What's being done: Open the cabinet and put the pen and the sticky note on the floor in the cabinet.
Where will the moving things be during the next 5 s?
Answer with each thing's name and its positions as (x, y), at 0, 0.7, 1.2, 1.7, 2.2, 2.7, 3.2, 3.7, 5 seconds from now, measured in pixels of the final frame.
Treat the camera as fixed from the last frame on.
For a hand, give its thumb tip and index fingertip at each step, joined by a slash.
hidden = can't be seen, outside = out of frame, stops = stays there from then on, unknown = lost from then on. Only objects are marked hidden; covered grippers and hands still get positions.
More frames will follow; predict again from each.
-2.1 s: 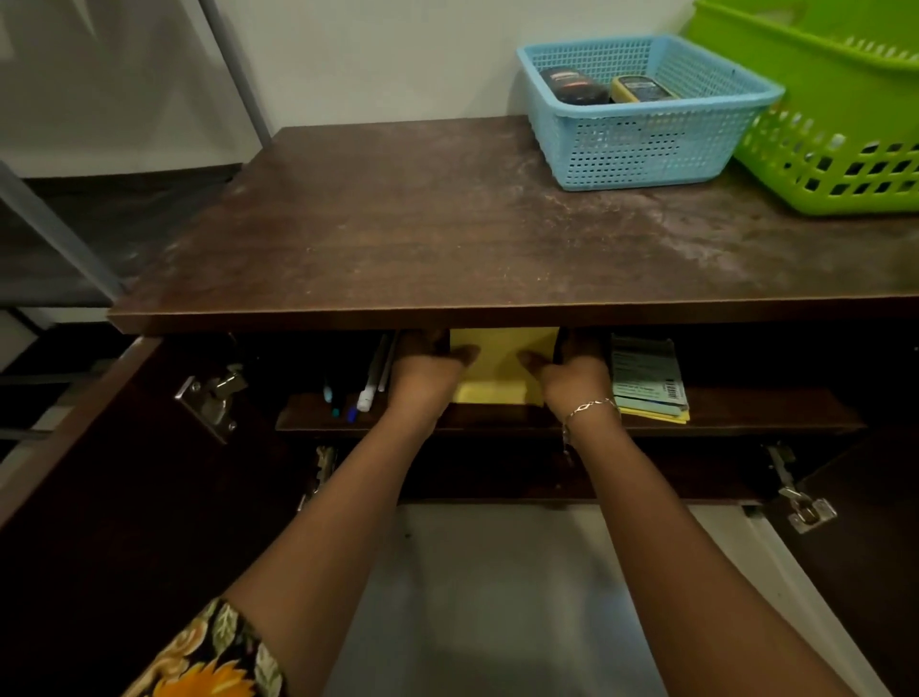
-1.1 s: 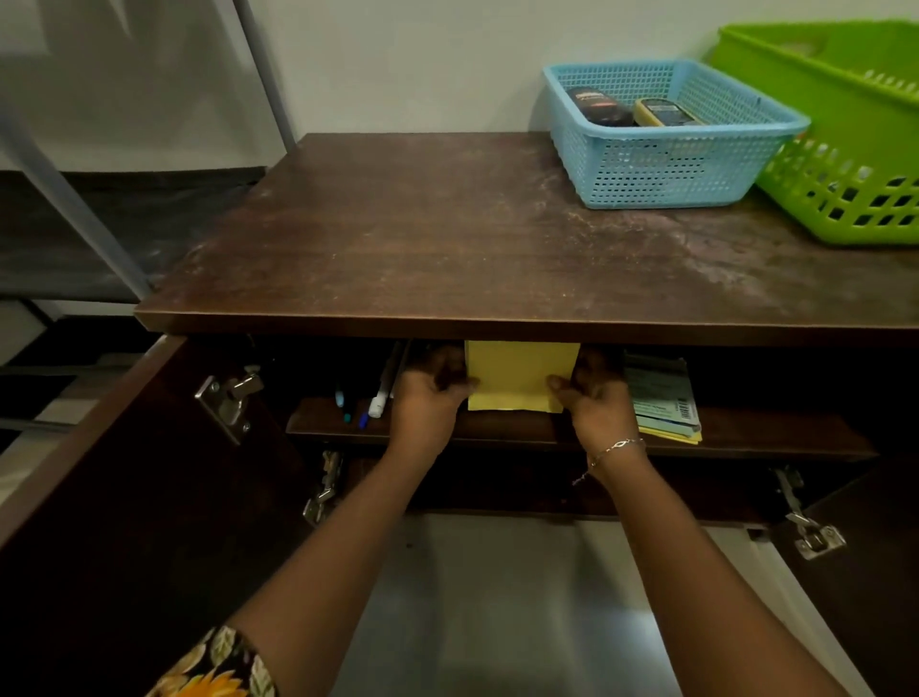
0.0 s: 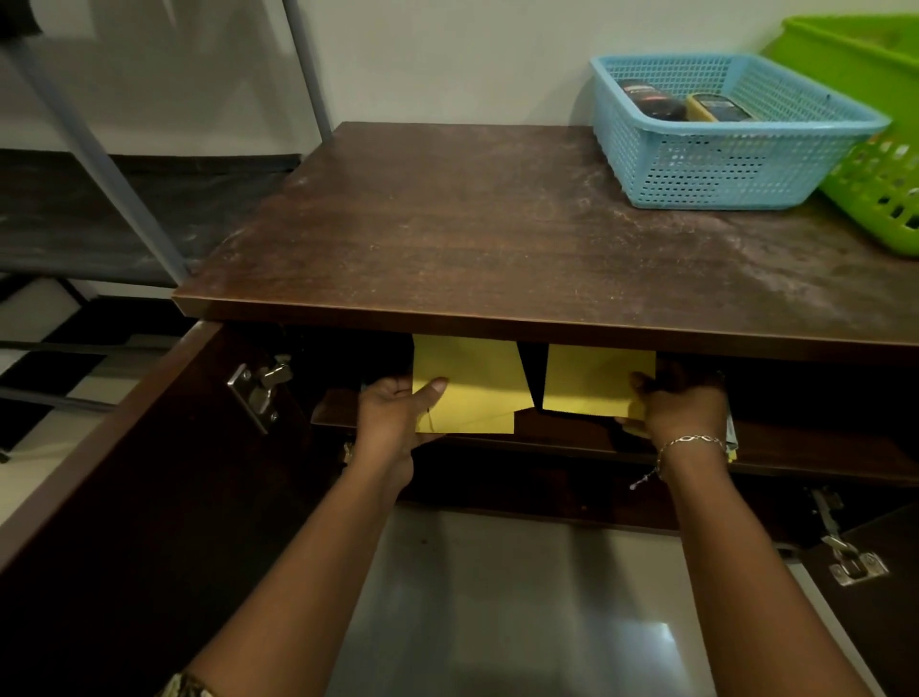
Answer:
yellow sticky note stack with black cover: (514, 384) (530, 394) (567, 428) (561, 392) (556, 415) (544, 376) (539, 384) (530, 373) (536, 366)
pale green and yellow sticky note pack: (729, 431) (729, 431) (729, 431) (729, 431) (729, 431) (729, 431) (729, 431) (729, 431) (686, 392)
left hand: (442, 381)/(435, 380) (503, 398)/(480, 364) (551, 436)/(529, 362) (540, 397)/(527, 360) (503, 427)/(531, 403) (500, 378)/(494, 353) (475, 381)/(472, 361) (502, 391)/(491, 361) (636, 392)/(619, 357)
right hand: (626, 377)/(629, 370) (553, 412)/(563, 378) (567, 416)/(585, 411) (571, 390)/(578, 352) (621, 384)/(604, 380) (578, 389)/(585, 358) (575, 385)/(586, 375) (588, 361)/(610, 370) (681, 405)/(693, 385)

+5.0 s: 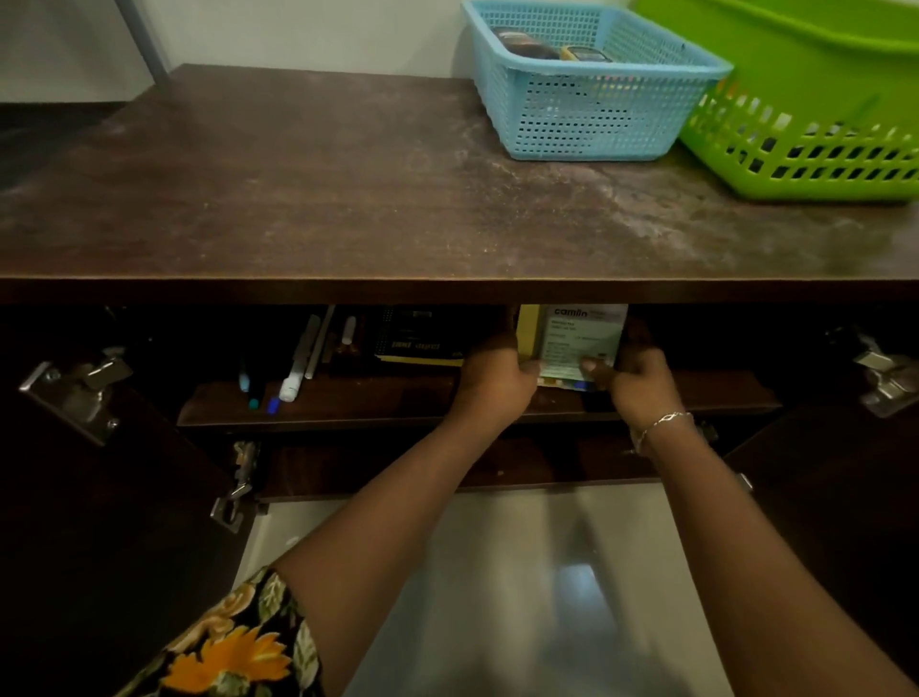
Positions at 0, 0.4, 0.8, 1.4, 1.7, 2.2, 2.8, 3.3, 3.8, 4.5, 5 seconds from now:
pale green and yellow sticky note pack: (574, 345) (537, 329) (530, 326) hidden hidden hidden hidden hidden hidden hidden hidden
left hand: (535, 351)/(518, 318) (470, 354)/(462, 310) (465, 345)/(465, 304) (499, 407)/(459, 420) unknown
right hand: (578, 360)/(589, 340) (555, 325)/(574, 298) (565, 319)/(580, 306) (588, 489)/(590, 409) (638, 670)/(565, 258) unknown

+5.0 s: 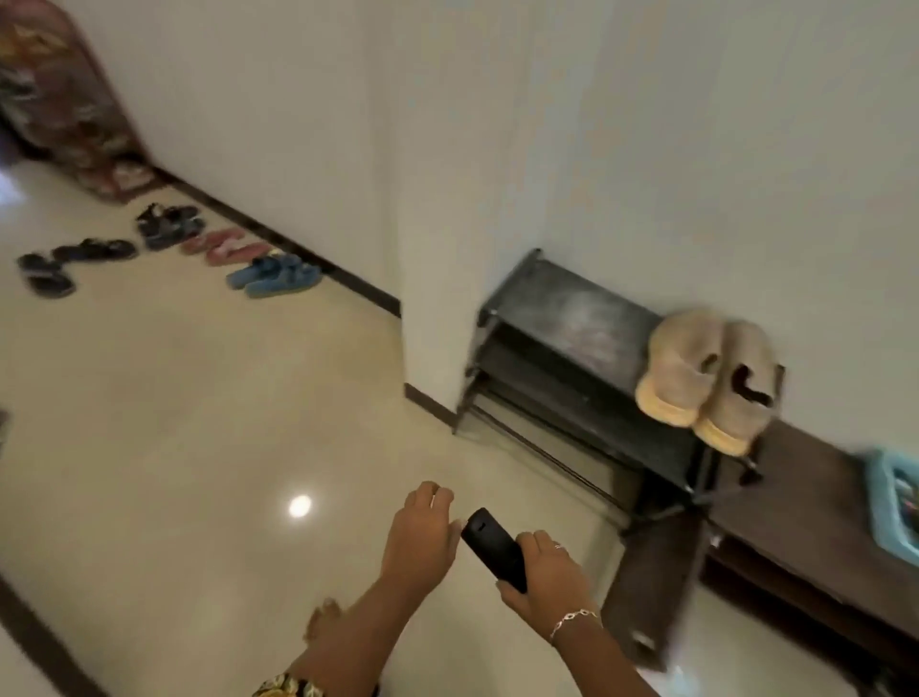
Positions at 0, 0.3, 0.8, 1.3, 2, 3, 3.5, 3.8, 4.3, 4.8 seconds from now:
black remote control: (505, 559) outside outside outside (900, 670) (868, 611) (878, 627) stops
dark brown cabinet door: (658, 582) (658, 582) (658, 582) (658, 582) (658, 582) (658, 582) (658, 582) (658, 582) (658, 582) (695, 596)
left hand: (459, 509)/(452, 486) (764, 660)/(749, 619) outside (872, 673)/(884, 664) (848, 624)/(853, 608) (830, 598)/(825, 577) (824, 590)/(824, 567) (830, 640)/(833, 633) (732, 643)/(717, 623) (724, 645)/(711, 645)
right hand: (498, 571)/(514, 539) outside outside outside (889, 630)/(898, 638) (884, 599)/(881, 597) (879, 614)/(885, 616) (865, 646)/(864, 641) (853, 674)/(837, 662) (850, 664)/(834, 655)

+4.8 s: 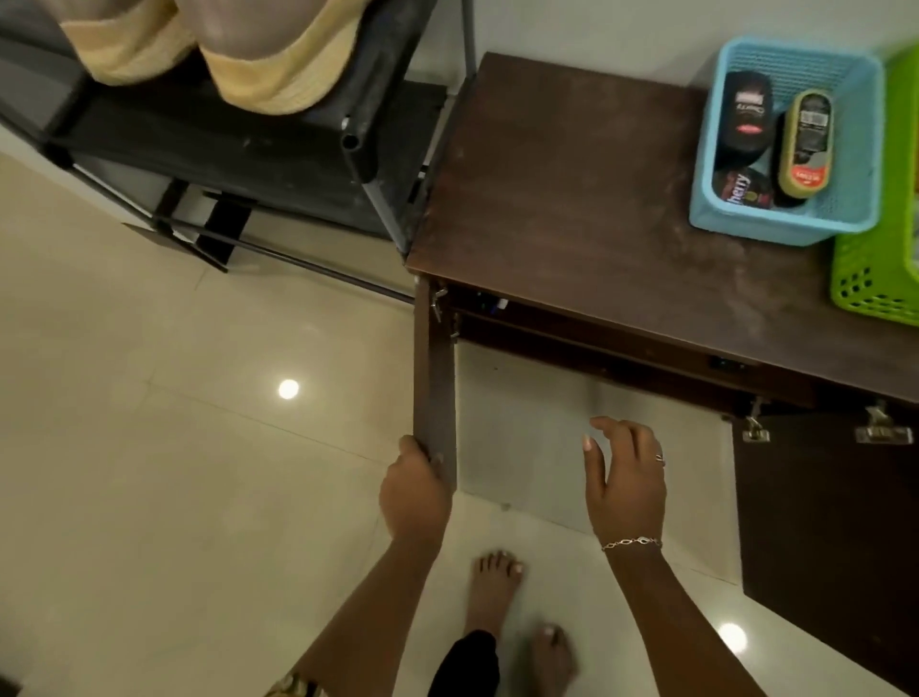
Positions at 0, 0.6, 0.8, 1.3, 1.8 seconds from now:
dark brown cabinet door: (435, 391) (529, 339) (535, 325) stops
dark brown cabinet door: (833, 532) (833, 532) (833, 532) (851, 534) (757, 469)
left hand: (430, 450)/(418, 454) (596, 340)/(566, 364) (610, 295)/(592, 320) (713, 446)/(659, 387) (683, 462)/(634, 402)
right hand: (594, 434)/(592, 424) (722, 452)/(709, 443) (744, 460)/(729, 451) outside (733, 496)/(751, 506)

